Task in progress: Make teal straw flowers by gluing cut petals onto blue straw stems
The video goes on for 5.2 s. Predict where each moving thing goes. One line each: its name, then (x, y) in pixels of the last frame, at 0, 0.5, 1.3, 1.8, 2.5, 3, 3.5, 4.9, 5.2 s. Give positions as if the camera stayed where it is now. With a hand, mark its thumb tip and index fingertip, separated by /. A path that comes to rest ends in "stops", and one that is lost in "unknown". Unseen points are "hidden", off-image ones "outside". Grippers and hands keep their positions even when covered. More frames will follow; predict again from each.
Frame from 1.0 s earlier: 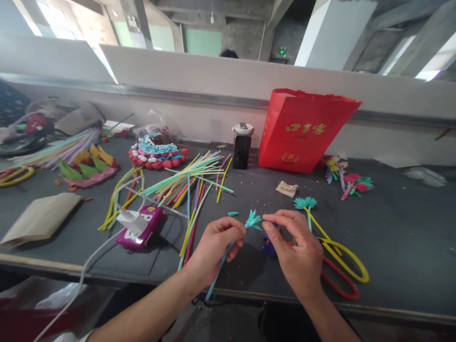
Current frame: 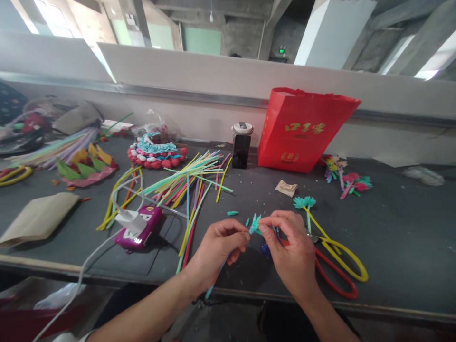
teal straw flower with blue stem: (249, 233) (248, 231) (245, 228) (246, 228) (246, 230) (247, 231) (246, 228) (228, 211) (230, 212)
left hand: (251, 235)/(249, 238) (249, 234)/(248, 237) (246, 229)/(244, 235) (246, 229)/(244, 234) (247, 232)/(246, 236) (246, 235)/(247, 239) (247, 230)/(246, 237) (232, 215)/(230, 220) (232, 214)/(232, 222)
right hand: (264, 225)/(263, 226) (264, 225)/(263, 221) (263, 229)/(260, 229) (263, 229)/(262, 228) (264, 228)/(263, 231) (262, 229)/(263, 232) (265, 226)/(269, 222) (252, 220)/(248, 222) (250, 223)/(248, 225)

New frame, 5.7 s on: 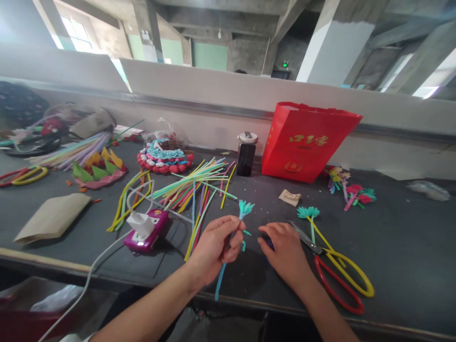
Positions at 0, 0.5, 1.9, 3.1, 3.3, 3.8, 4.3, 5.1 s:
teal straw flower with blue stem: (241, 219) (240, 223) (249, 232) (251, 236) (250, 234) (250, 233) (251, 236) (253, 239)
cut teal straw petal: (247, 233) (247, 231) (263, 228) (266, 231) hidden hidden hidden hidden
left hand: (241, 220)/(242, 229) (238, 225)/(238, 236) (248, 232)/(248, 244) (252, 237)/(246, 248) (249, 236)/(245, 245) (249, 232)/(245, 243) (250, 237)/(245, 247) (251, 239)/(246, 250)
right hand: (262, 237)/(259, 231) (254, 230)/(253, 235) (266, 234)/(264, 233) stops

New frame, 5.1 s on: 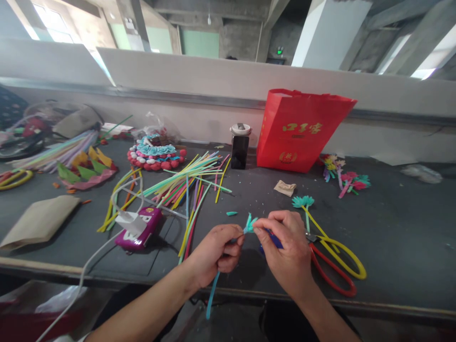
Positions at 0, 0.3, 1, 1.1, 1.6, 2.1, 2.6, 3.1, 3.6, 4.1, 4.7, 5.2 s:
teal straw flower with blue stem: (244, 232) (245, 232) (227, 216) (222, 212) (213, 207) (218, 207) (225, 210) stops
blue hot glue gun: (274, 241) (274, 241) (274, 241) (274, 241) (273, 245) (282, 233) (249, 235) (247, 235) (251, 236) (255, 236) stops
left hand: (243, 232)/(238, 243) (243, 233)/(237, 244) (227, 215)/(228, 223) (222, 212)/(224, 221) (214, 206)/(217, 214) (219, 207)/(223, 214) (227, 210)/(226, 222) (227, 211)/(227, 223) (228, 211)/(228, 222) (228, 213)/(228, 223) (227, 214)/(231, 221) (226, 215)/(231, 221)
right hand: (260, 226)/(257, 228) (261, 226)/(257, 228) (269, 227)/(270, 214) (267, 238)/(272, 221) (278, 253)/(280, 243) (286, 248)/(272, 241) (262, 260)/(255, 243) (260, 256)/(255, 251) (261, 258)/(257, 250) (263, 260)/(262, 243) stops

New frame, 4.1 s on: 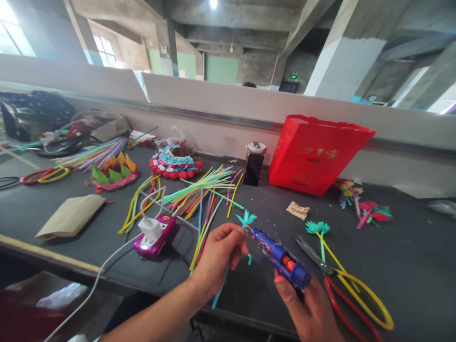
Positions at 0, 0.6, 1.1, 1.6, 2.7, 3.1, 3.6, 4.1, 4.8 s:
teal straw flower with blue stem: (244, 227) (243, 229) (243, 229) (242, 229) (235, 225) (239, 228) (243, 229) (240, 227) (253, 240)
blue hot glue gun: (281, 259) (283, 259) (283, 259) (297, 268) (282, 268) (286, 264) stops
left hand: (245, 230)/(245, 241) (244, 231)/(248, 239) (243, 232)/(248, 239) (242, 232)/(247, 237) (237, 227)/(240, 233) (241, 229)/(244, 236) (245, 231)/(245, 237) (241, 229)/(244, 236) (252, 241)/(252, 249)
right hand: (280, 286)/(278, 267) (282, 286)/(278, 265) (281, 285)/(277, 267) (289, 286)/(281, 267) (286, 267)/(289, 255) (250, 248)/(251, 248) (247, 234)/(244, 237) (256, 240)/(248, 240) (266, 240)/(271, 237)

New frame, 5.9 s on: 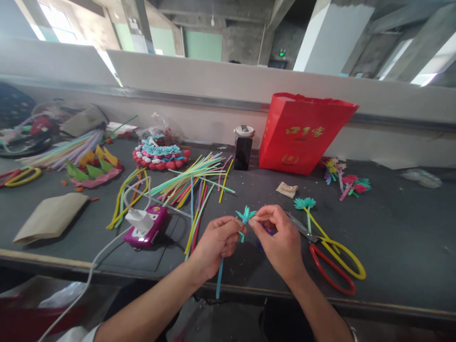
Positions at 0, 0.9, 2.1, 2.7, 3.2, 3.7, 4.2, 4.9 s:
teal straw flower with blue stem: (243, 223) (242, 223) (238, 219) (237, 218) (232, 213) (226, 209) (227, 211) (241, 223)
left hand: (243, 225)/(243, 232) (243, 226)/(241, 233) (236, 220)/(233, 229) (236, 219)/(234, 228) (233, 213)/(232, 221) (227, 210)/(227, 217) (229, 212)/(229, 219) (243, 224)/(240, 230)
right hand: (254, 220)/(258, 217) (257, 220)/(254, 222) (266, 221)/(264, 218) (264, 226)/(260, 226) (247, 226)/(245, 227) (246, 237)/(240, 240) (246, 227)/(241, 228) (254, 223)/(257, 217)

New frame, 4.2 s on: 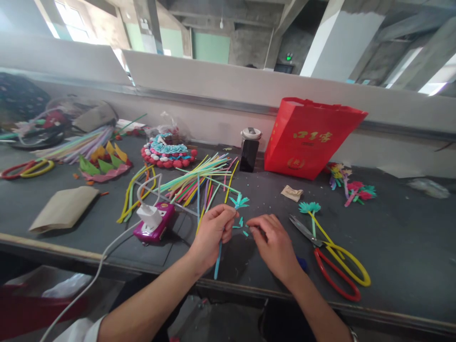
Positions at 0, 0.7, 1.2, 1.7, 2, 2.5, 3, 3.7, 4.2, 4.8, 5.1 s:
teal straw flower with blue stem: (235, 210) (249, 222) (249, 223) (250, 225) (250, 226) (247, 221) (251, 224) (251, 226) (231, 202) (232, 208) (242, 215)
cut teal straw petal: (237, 227) (237, 227) (237, 227) (237, 227) (237, 227) (237, 227) (237, 227) (237, 227) (237, 227) (243, 228) (258, 221)
left hand: (237, 211)/(237, 217) (251, 224)/(248, 229) (251, 225)/(249, 232) (253, 228)/(249, 236) (253, 228)/(248, 237) (247, 224)/(246, 229) (250, 226)/(250, 233) (252, 227)/(251, 234) (232, 204)/(232, 209) (234, 210)/(233, 216) (243, 216)/(240, 224)
right hand: (253, 227)/(248, 228) (262, 223)/(265, 217) (262, 223)/(266, 220) (261, 224)/(267, 222) (261, 223)/(266, 221) (270, 222)/(271, 219) (264, 224)/(263, 226) (264, 222)/(263, 226) (251, 221)/(247, 220) (247, 230)/(243, 233) (265, 225)/(259, 215)

